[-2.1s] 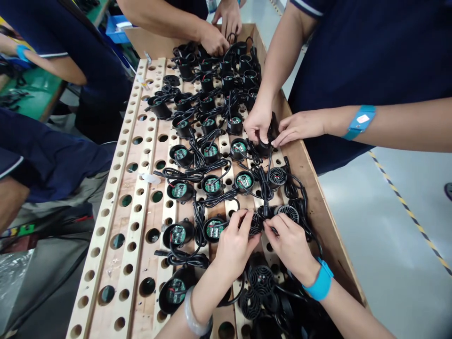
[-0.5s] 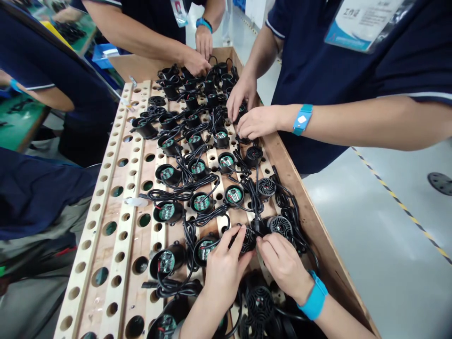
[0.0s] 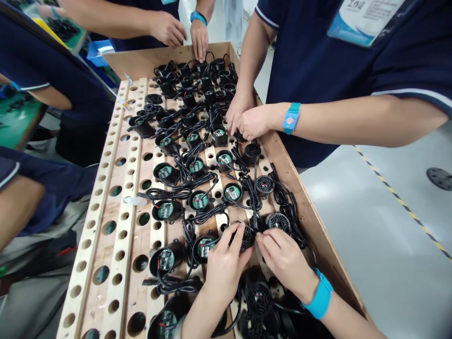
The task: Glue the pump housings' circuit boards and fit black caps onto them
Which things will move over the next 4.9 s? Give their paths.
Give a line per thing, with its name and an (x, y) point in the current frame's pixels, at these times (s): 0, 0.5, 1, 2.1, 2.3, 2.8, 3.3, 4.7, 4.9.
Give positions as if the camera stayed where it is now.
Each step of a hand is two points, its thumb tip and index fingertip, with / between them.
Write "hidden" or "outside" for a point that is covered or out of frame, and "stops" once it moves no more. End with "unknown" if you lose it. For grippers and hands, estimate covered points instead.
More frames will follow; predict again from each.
left hand: (247, 242)/(246, 225) (248, 242)/(246, 225) (245, 245)/(246, 224) (247, 230)/(253, 224) (252, 227)/(252, 233) (250, 224)/(253, 228) (242, 233)/(250, 223) (245, 231)/(247, 227) (245, 231)/(247, 227)
right hand: (261, 241)/(258, 244) (262, 235)/(263, 245) (263, 237)/(262, 247) (264, 263)/(249, 240) (266, 266)/(249, 240) (266, 267)/(250, 238) (258, 261)/(249, 240) (253, 231)/(256, 249) (253, 229)/(256, 248)

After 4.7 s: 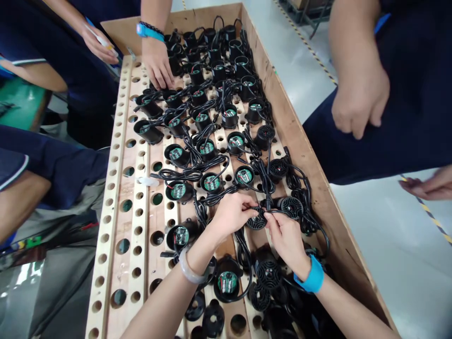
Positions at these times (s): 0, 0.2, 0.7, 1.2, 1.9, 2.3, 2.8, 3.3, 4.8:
right hand: (266, 213)/(267, 229) (265, 211)/(267, 228) (262, 224)/(260, 220) (261, 219)/(261, 225) (261, 219)/(261, 226) (261, 219)/(262, 224) (261, 218)/(261, 221) (260, 217)/(261, 220) (259, 220)/(260, 217)

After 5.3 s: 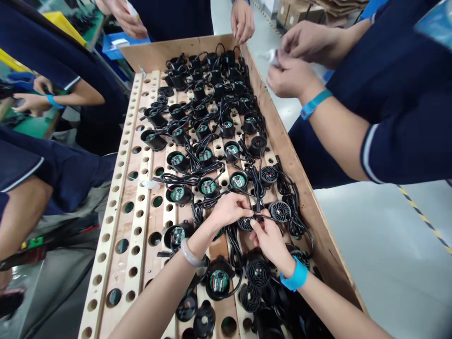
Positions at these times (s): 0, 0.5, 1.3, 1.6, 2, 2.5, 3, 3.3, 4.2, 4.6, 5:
left hand: (253, 213)/(247, 214) (252, 212)/(246, 213) (252, 209)/(247, 212) (254, 209)/(248, 212) (250, 209)/(247, 215) (252, 214)/(248, 213) (233, 228)/(244, 211) (76, 247)/(84, 237) (205, 315)/(204, 279) (222, 310)/(218, 277) (140, 213)/(133, 206)
right hand: (251, 219)/(253, 220) (250, 219)/(252, 221) (249, 217)/(251, 220) (245, 222)/(253, 221) (245, 222)/(253, 220) (244, 225)/(253, 222) (244, 231)/(253, 226) (245, 233)/(255, 225) (241, 304)/(240, 282) (228, 273)/(235, 272) (221, 280)/(234, 272)

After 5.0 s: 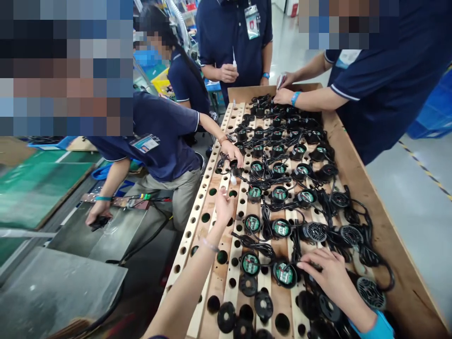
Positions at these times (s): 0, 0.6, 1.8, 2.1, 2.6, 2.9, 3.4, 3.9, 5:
small white glue bottle: (233, 180) (264, 264) (274, 277) (276, 276) (276, 275) (278, 274) (278, 273) (271, 281) (270, 281)
left hand: (234, 196)/(230, 190) (259, 265)/(266, 255) (267, 281)/(273, 272) (271, 280)/(276, 272) (274, 279)/(278, 272) (275, 279)/(280, 273) (276, 279)/(280, 273) (266, 285)/(270, 278) (268, 288)/(271, 277)

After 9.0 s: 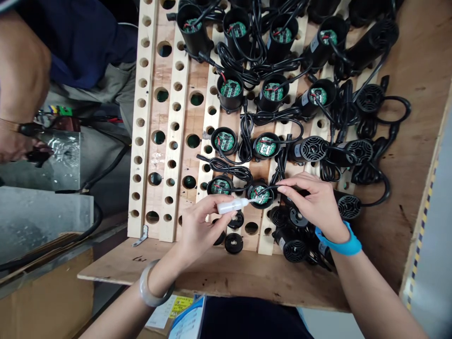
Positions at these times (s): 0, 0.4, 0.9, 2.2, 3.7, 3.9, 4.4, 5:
small white glue bottle: (233, 205) (237, 208) (239, 209) (242, 208) (242, 209) (241, 213) (242, 211) (244, 211)
left hand: (232, 212)/(233, 201) (235, 214)/(238, 205) (236, 214)/(240, 209) (235, 214)/(243, 209) (234, 217)/(238, 213) (230, 223)/(236, 218) (229, 223)/(239, 215) (231, 223)/(240, 218)

